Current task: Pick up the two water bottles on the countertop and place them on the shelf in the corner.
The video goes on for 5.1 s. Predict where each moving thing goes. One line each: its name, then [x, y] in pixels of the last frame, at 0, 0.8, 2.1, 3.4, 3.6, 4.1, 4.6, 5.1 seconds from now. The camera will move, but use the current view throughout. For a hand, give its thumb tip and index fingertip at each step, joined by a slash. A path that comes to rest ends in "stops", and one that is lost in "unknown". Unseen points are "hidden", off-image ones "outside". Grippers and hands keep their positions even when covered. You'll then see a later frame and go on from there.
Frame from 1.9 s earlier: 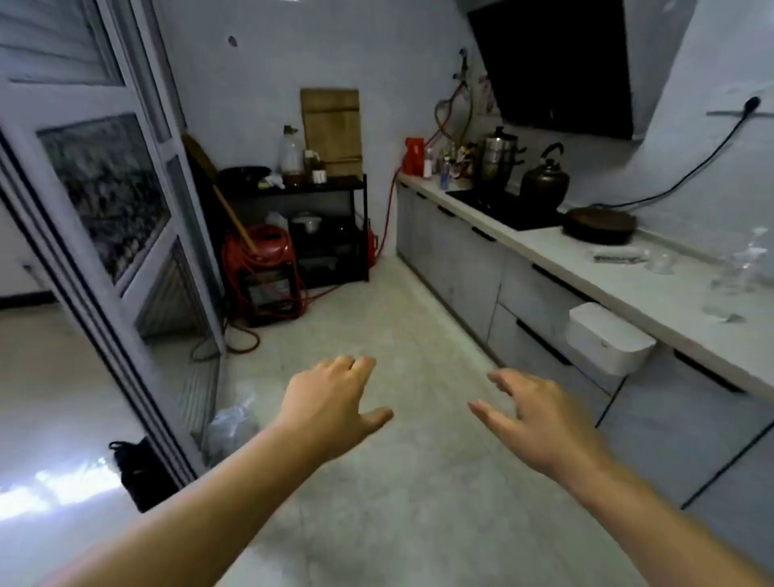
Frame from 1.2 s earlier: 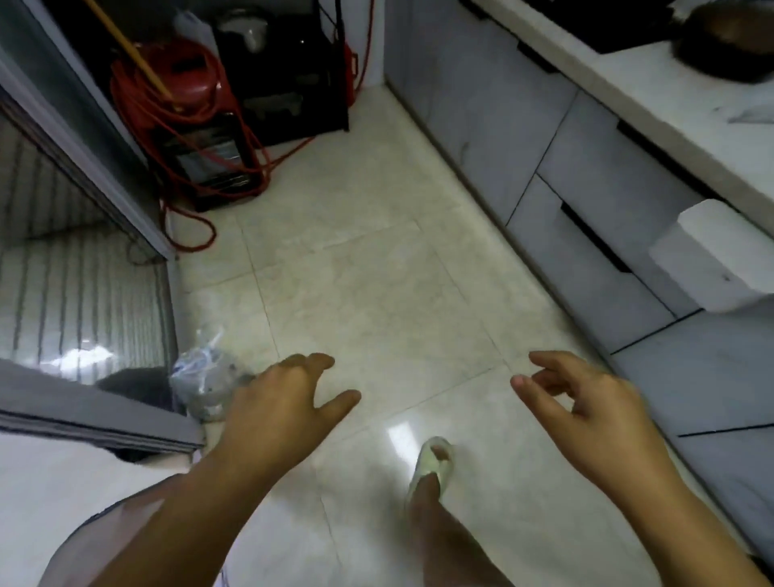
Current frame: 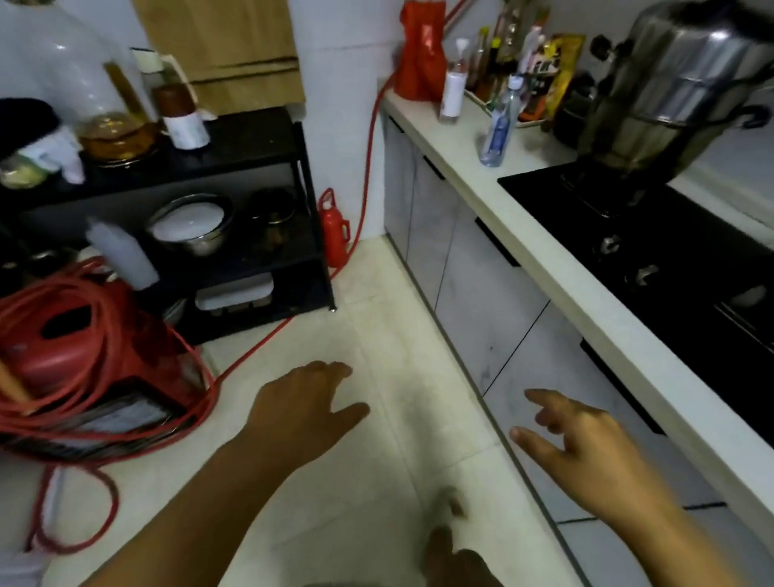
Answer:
clear water bottle with white label: [453, 85] [453, 85] [455, 81] [492, 86] [502, 100] [528, 195] [664, 414] hidden
blue-tinted water bottle with blue cap print: [499, 123] [499, 123] [499, 123] [504, 119] [506, 123] [480, 242] [537, 544] hidden
left hand: [371, 399]/[353, 358] [384, 163]/[371, 158] [458, 94]/[460, 78] [481, 93]/[503, 84] [486, 104]/[513, 99] [497, 197]/[540, 199] [621, 409]/[675, 428] unknown
right hand: [504, 431]/[516, 387] [444, 141]/[451, 134] [461, 75]/[483, 71] [494, 106]/[518, 103] [496, 111]/[519, 105] [476, 210]/[494, 229] [564, 484]/[577, 570] unknown

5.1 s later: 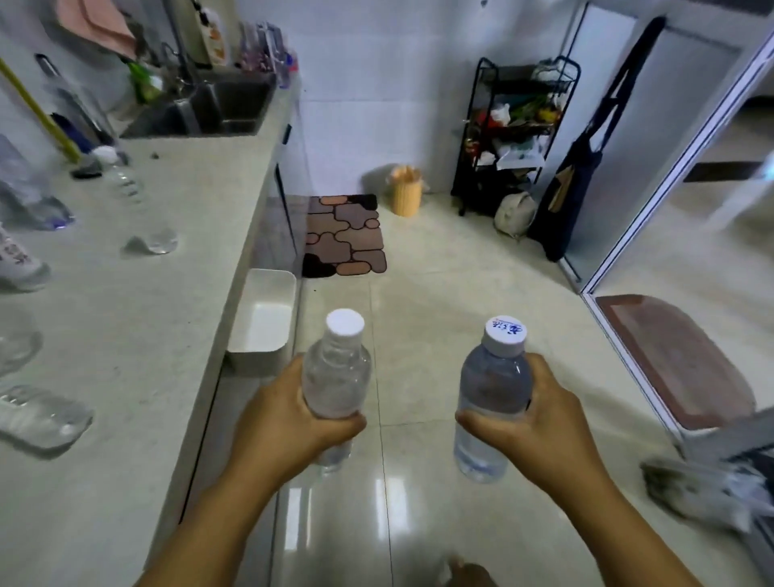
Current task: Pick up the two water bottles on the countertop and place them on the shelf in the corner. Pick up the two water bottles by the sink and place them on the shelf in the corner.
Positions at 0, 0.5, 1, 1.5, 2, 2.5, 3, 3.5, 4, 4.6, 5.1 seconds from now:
clear water bottle with white label: [335, 385] [430, 130] [398, 61] [460, 32] [497, 1] outside [524, 15] [535, 29] [534, 34] [531, 33] [526, 15]
blue-tinted water bottle with blue cap print: [492, 397] [501, 157] [450, 81] [500, 42] [531, 18] [528, 9] [539, 26] [542, 43] [540, 46] [538, 43] [532, 17]
left hand: [368, 423]/[340, 369] [429, 188]/[414, 162] [402, 105]/[394, 94] [462, 62]/[458, 56] [496, 29]/[492, 26] [514, 11]/[512, 5] [526, 37]/[525, 31] [534, 52]/[534, 46] [534, 54]/[534, 51] [530, 52]/[529, 51] [495, 34]/[491, 35]
right hand: [458, 414]/[491, 369] [481, 178]/[502, 163] [438, 100]/[454, 87] [490, 59]/[505, 50] [522, 34]/[535, 24] [520, 25]/[531, 15] [529, 39]/[540, 34] [533, 56]/[542, 51] [530, 57]/[541, 55] [530, 55]/[543, 50] [506, 28]/[508, 29]

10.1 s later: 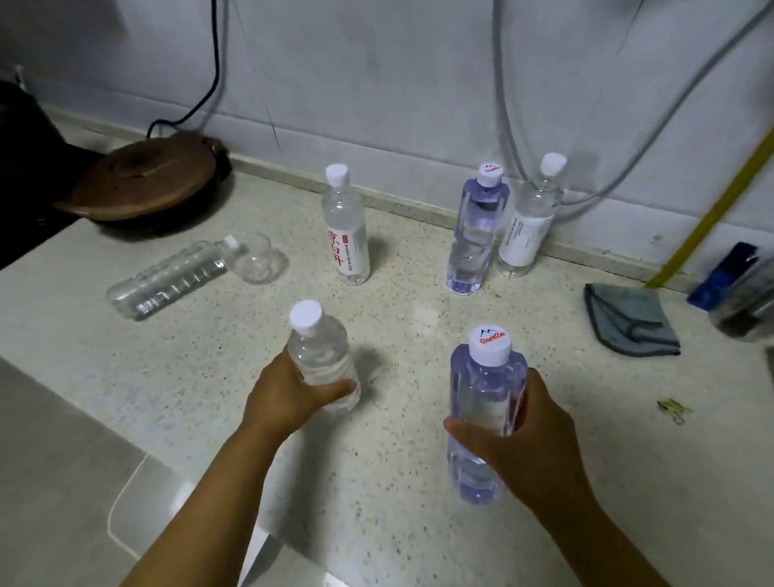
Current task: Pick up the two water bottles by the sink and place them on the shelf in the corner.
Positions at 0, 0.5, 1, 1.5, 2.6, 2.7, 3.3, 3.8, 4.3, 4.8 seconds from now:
purple water bottle with red cap logo: [485, 411] [545, 532] hidden hidden hidden hidden hidden hidden hidden hidden
clear water bottle with white cap: [323, 357] [373, 417] outside hidden hidden hidden hidden hidden hidden hidden
left hand: [360, 383]/[331, 349] [386, 464]/[386, 418] outside unknown
right hand: [444, 415]/[490, 373] [475, 523]/[568, 487] unknown

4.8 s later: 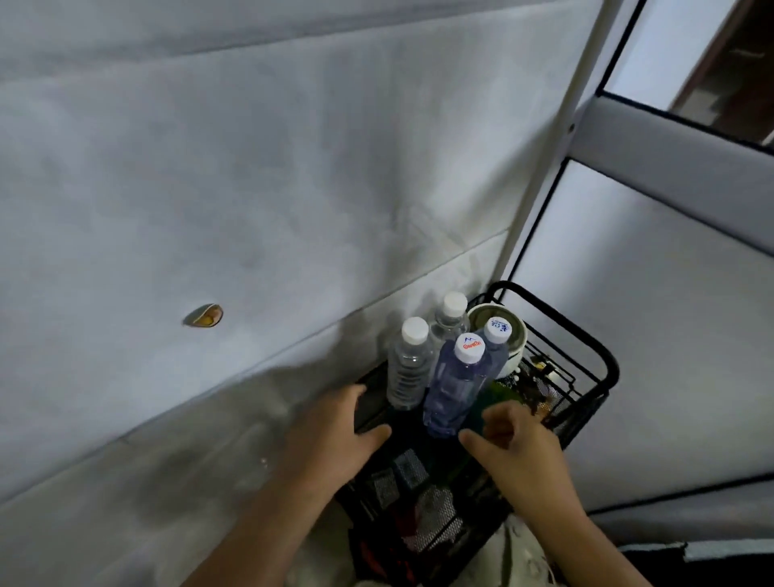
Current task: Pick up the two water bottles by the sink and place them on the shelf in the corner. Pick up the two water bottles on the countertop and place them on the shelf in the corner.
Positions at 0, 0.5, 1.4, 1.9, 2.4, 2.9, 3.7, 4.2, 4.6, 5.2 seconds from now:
left hand: [392, 424]/[367, 379] outside unknown
right hand: [456, 432]/[478, 418] outside unknown

